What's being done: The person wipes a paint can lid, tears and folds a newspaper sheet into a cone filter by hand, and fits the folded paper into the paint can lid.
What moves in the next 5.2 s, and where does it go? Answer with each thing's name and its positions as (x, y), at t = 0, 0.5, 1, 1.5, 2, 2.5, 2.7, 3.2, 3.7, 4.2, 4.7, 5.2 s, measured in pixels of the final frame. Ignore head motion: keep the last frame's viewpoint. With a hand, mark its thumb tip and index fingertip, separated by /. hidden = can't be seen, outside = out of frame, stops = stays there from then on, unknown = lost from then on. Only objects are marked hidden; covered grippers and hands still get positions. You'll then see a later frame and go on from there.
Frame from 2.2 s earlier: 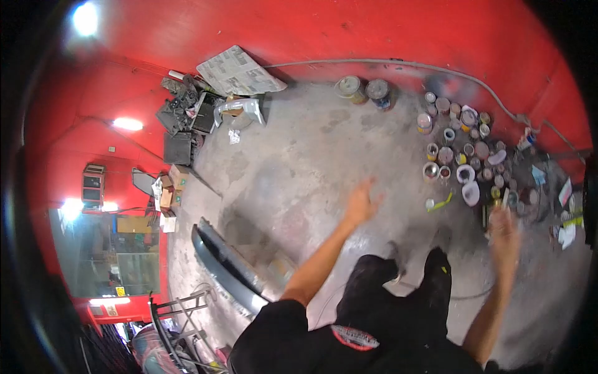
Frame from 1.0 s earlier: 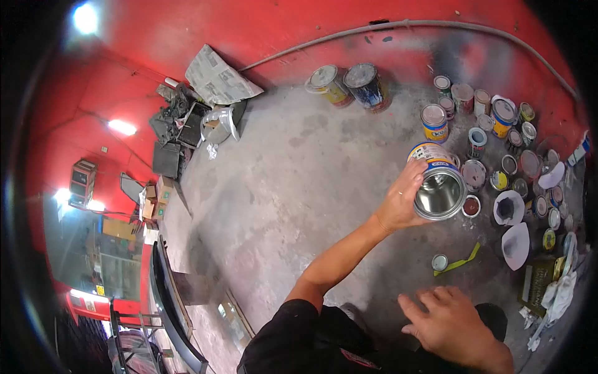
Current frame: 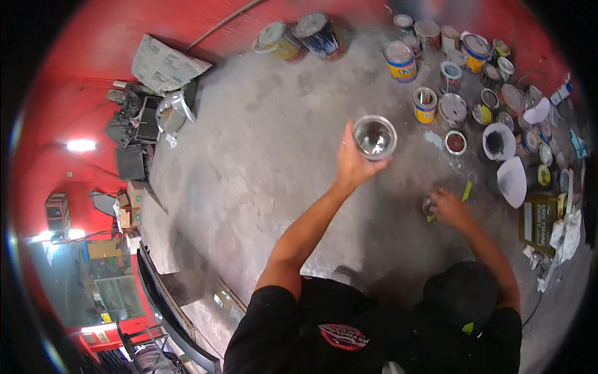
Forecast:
open yellow paint can: (375, 138) (404, 159) (396, 171) stops
small round metal lid: (429, 206) (441, 213) (456, 191) (454, 197) (463, 214) (464, 215) (462, 210) (455, 221) (456, 214) (470, 210) (465, 206) (459, 201)
green masking tape strip: (465, 192) (438, 222) (451, 200) (454, 200) (440, 211) (462, 219) (455, 213) (449, 216) (423, 217) (401, 226) (432, 212) (448, 205)
left hand: (391, 161)/(353, 122) (405, 180)/(385, 136) (405, 190)/(379, 148) (435, 213)/(434, 205) (422, 215)/(418, 212) (441, 219)/(438, 217) (435, 214)/(433, 211) (432, 210)/(433, 207) (410, 216)/(408, 213) (387, 220)/(386, 217) (420, 225)/(424, 224) (432, 237)/(435, 228)
right hand: (436, 210)/(433, 195) (451, 210)/(450, 201) (466, 191)/(466, 184) (464, 199)/(460, 194) (462, 214)/(459, 206) (475, 196)/(458, 205) (471, 194)/(456, 200) (463, 220)/(452, 206) (453, 231)/(453, 199) (467, 219)/(476, 193) (457, 218)/(456, 187) (465, 241)/(467, 236)

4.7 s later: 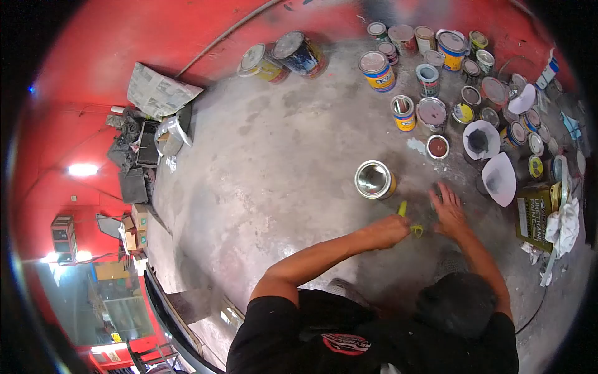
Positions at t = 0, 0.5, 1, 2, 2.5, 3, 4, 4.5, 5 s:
green masking tape strip: (408, 220) (423, 211) (417, 207) hidden hidden hidden hidden hidden hidden
left hand: (400, 233)/(404, 231) (412, 244)/(415, 235) (431, 264)/(435, 252) unknown
right hand: (440, 222)/(435, 190) (450, 244)/(452, 239) (453, 240)/(456, 245) unknown

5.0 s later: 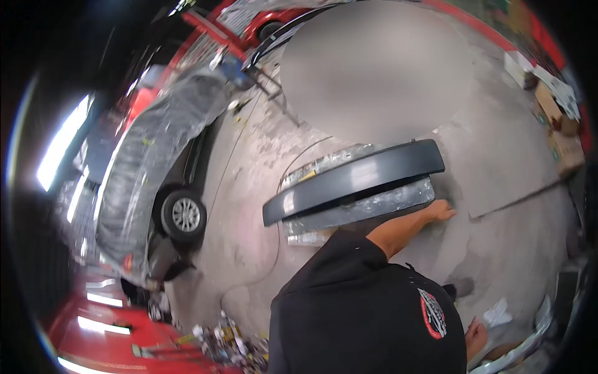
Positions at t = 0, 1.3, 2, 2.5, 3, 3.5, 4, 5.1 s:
newspaper sheet: hidden hidden (550, 87) hidden (552, 70) (549, 75) (542, 71) (561, 81)
left hand: (454, 213)/(446, 215) (539, 95)/(537, 100) (543, 137)/(541, 144) (553, 99)/(551, 100) unknown
right hand: (475, 318)/(473, 332) (566, 102)/(566, 103) (569, 109)/(570, 102) unknown

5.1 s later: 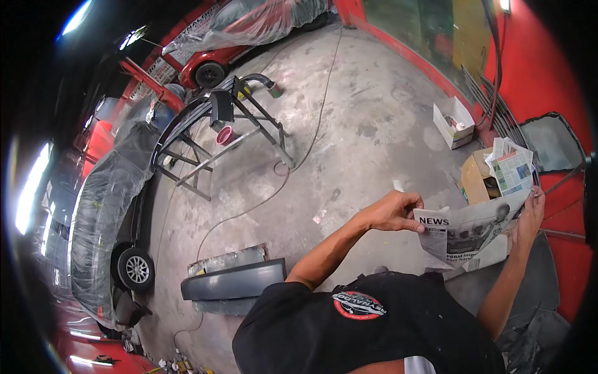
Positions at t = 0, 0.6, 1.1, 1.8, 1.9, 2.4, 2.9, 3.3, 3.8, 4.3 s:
newspaper sheet: (467, 232) (440, 216) (381, 200) (406, 252) (398, 237) (376, 217) (299, 196) (430, 239) (455, 226) (443, 219)
torn newspaper half: hidden hidden hidden hidden hidden (416, 249) (511, 220) (537, 177) (499, 201) (500, 175)
left hand: (423, 225)/(416, 216) (407, 197)/(399, 195) (396, 197)/(402, 175) (418, 228)/(414, 226) (418, 222)/(413, 222) (374, 194)/(379, 192) (235, 220)/(234, 222) (383, 245)/(378, 251) (401, 264)/(396, 268) (409, 212)/(407, 216)
right hand: (533, 191)/(530, 185) (525, 210)/(530, 188) (424, 228)/(426, 227) (433, 235)/(434, 233) (437, 230)/(436, 227) (440, 268)/(443, 250) (528, 268)/(527, 266) (528, 192)/(533, 179) (491, 200)/(493, 202) (492, 191)/(494, 182)

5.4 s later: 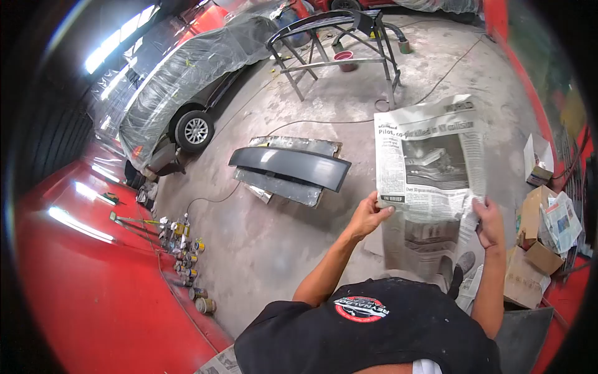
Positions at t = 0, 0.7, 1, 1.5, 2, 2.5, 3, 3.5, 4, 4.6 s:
newspaper sheet: (428, 187) (432, 210) (425, 203) (394, 202) (358, 183) (385, 201) (344, 182) (361, 185) (367, 194) (373, 204)
left hand: (394, 210)/(393, 194) (382, 188)/(382, 173) (372, 175)/(373, 168) (414, 178)/(420, 172) (301, 132)/(306, 128) (394, 176)/(396, 174) (291, 134)/(296, 131) (317, 139)/(322, 136) (326, 143)/(326, 136) (364, 161)/(359, 160)
right hand: (475, 197)/(470, 192) (488, 219)/(491, 200) (488, 215)/(492, 209) (417, 187)/(421, 181) (448, 228)/(448, 226) (404, 187)/(408, 166) (433, 239)/(435, 235) (426, 224)/(433, 205) (418, 237)/(421, 227) (414, 261)/(408, 254)

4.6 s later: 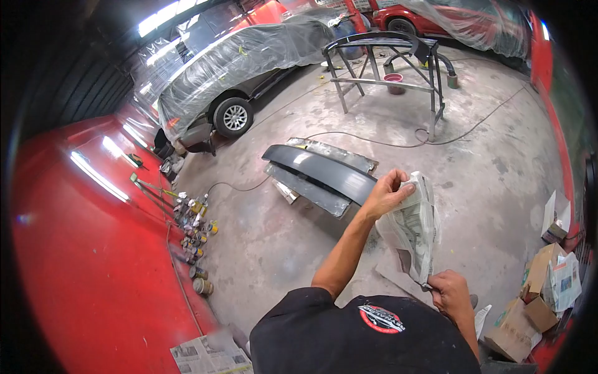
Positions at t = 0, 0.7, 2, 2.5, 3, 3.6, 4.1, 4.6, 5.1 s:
newspaper sheet: (411, 226) (420, 234) (426, 234) (438, 239) (435, 226) (407, 226) (373, 201) (368, 191) (464, 243)
torn newspaper piece: hidden hidden hidden hidden hidden (465, 254) (506, 246) (511, 288) hidden
left hand: (412, 185)/(407, 183) (452, 218)/(453, 203) (404, 196)/(398, 196) (420, 203)/(415, 195) (411, 179)/(403, 181) (377, 201)/(377, 198) (331, 175)/(330, 177) (343, 204)/(342, 205) (438, 230)/(436, 229)
right hand: (435, 287)/(431, 279) (456, 223)/(457, 222) (491, 228)/(495, 227) (491, 228)/(499, 230) (501, 214)/(504, 218) (493, 260)/(496, 249) (537, 246)/(534, 244) (517, 306)/(520, 304) unknown

